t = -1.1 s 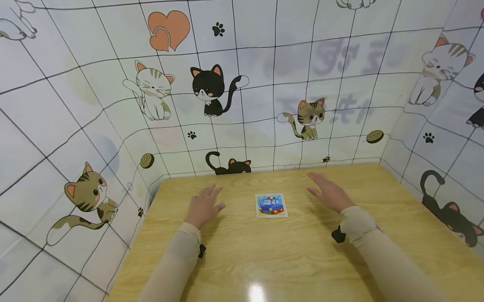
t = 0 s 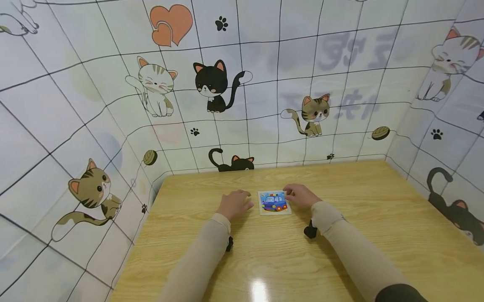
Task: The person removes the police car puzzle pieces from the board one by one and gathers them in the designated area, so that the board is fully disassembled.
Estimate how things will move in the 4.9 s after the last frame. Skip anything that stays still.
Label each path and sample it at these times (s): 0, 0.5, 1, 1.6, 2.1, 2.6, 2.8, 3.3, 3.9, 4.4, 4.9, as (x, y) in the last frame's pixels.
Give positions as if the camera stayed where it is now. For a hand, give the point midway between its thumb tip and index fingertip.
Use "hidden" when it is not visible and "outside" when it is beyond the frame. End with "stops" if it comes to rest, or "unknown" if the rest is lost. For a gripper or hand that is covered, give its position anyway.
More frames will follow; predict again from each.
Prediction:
left hand: (255, 200) (262, 202) (266, 203) stops

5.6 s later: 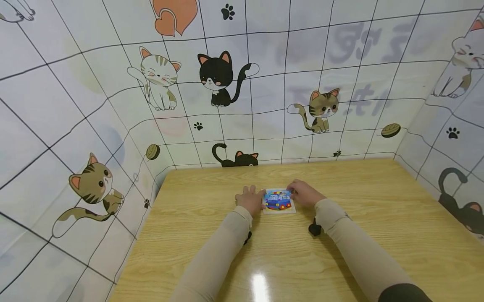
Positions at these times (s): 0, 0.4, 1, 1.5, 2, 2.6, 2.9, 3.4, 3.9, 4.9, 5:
light blue corner puzzle piece: (288, 192) (297, 192) (321, 188) (335, 191) (342, 191) stops
right hand: (292, 194) (301, 191) (325, 186) (339, 191) (345, 191) (342, 185) (321, 185) (285, 191) (281, 193) stops

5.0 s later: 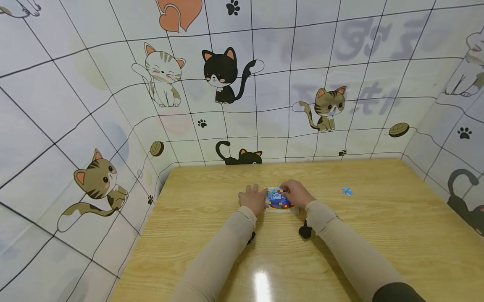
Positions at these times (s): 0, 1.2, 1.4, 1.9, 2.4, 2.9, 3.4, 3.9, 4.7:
puzzle piece with siren lights: (281, 191) (301, 190) (310, 190) (321, 190) (326, 189) (331, 190) stops
right hand: (283, 191) (307, 190) (315, 190) (326, 190) (332, 189) (337, 189) (336, 190) (322, 188) (279, 195)

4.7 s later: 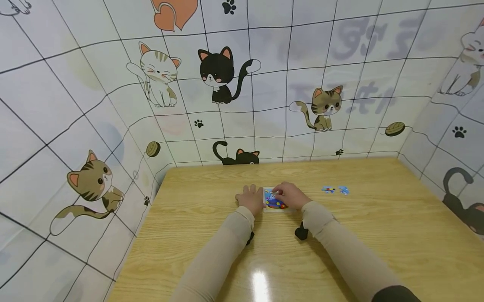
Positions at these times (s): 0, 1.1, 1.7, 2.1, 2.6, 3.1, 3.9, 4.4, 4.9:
light blue corner puzzle piece: (269, 193) (269, 193) (269, 193) (269, 193) (268, 194) (268, 194) (277, 191) (291, 190) (304, 190)
right hand: (277, 195) (273, 192) (272, 191) (272, 191) (272, 191) (273, 191) (281, 189) (296, 189) (308, 188)

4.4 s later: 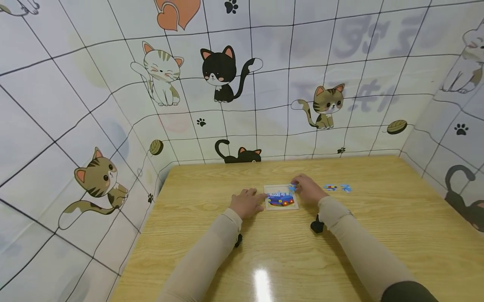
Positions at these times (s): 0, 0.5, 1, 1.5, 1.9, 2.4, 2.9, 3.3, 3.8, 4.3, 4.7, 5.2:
light blue corner puzzle piece: (293, 188) (306, 188) (316, 190) stops
right hand: (297, 187) (310, 186) (320, 188) (320, 188) (305, 188) (292, 197) stops

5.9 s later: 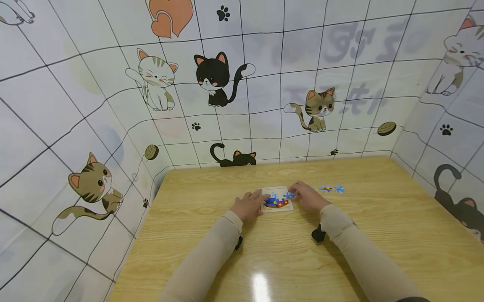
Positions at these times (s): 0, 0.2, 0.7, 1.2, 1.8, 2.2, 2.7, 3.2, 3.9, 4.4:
blue puzzle piece with car windshield: (290, 195) (296, 195) (317, 194) (339, 199) (344, 200) stops
right hand: (295, 194) (301, 193) (322, 193) (344, 199) (349, 200) (341, 195) (291, 198) (280, 198) stops

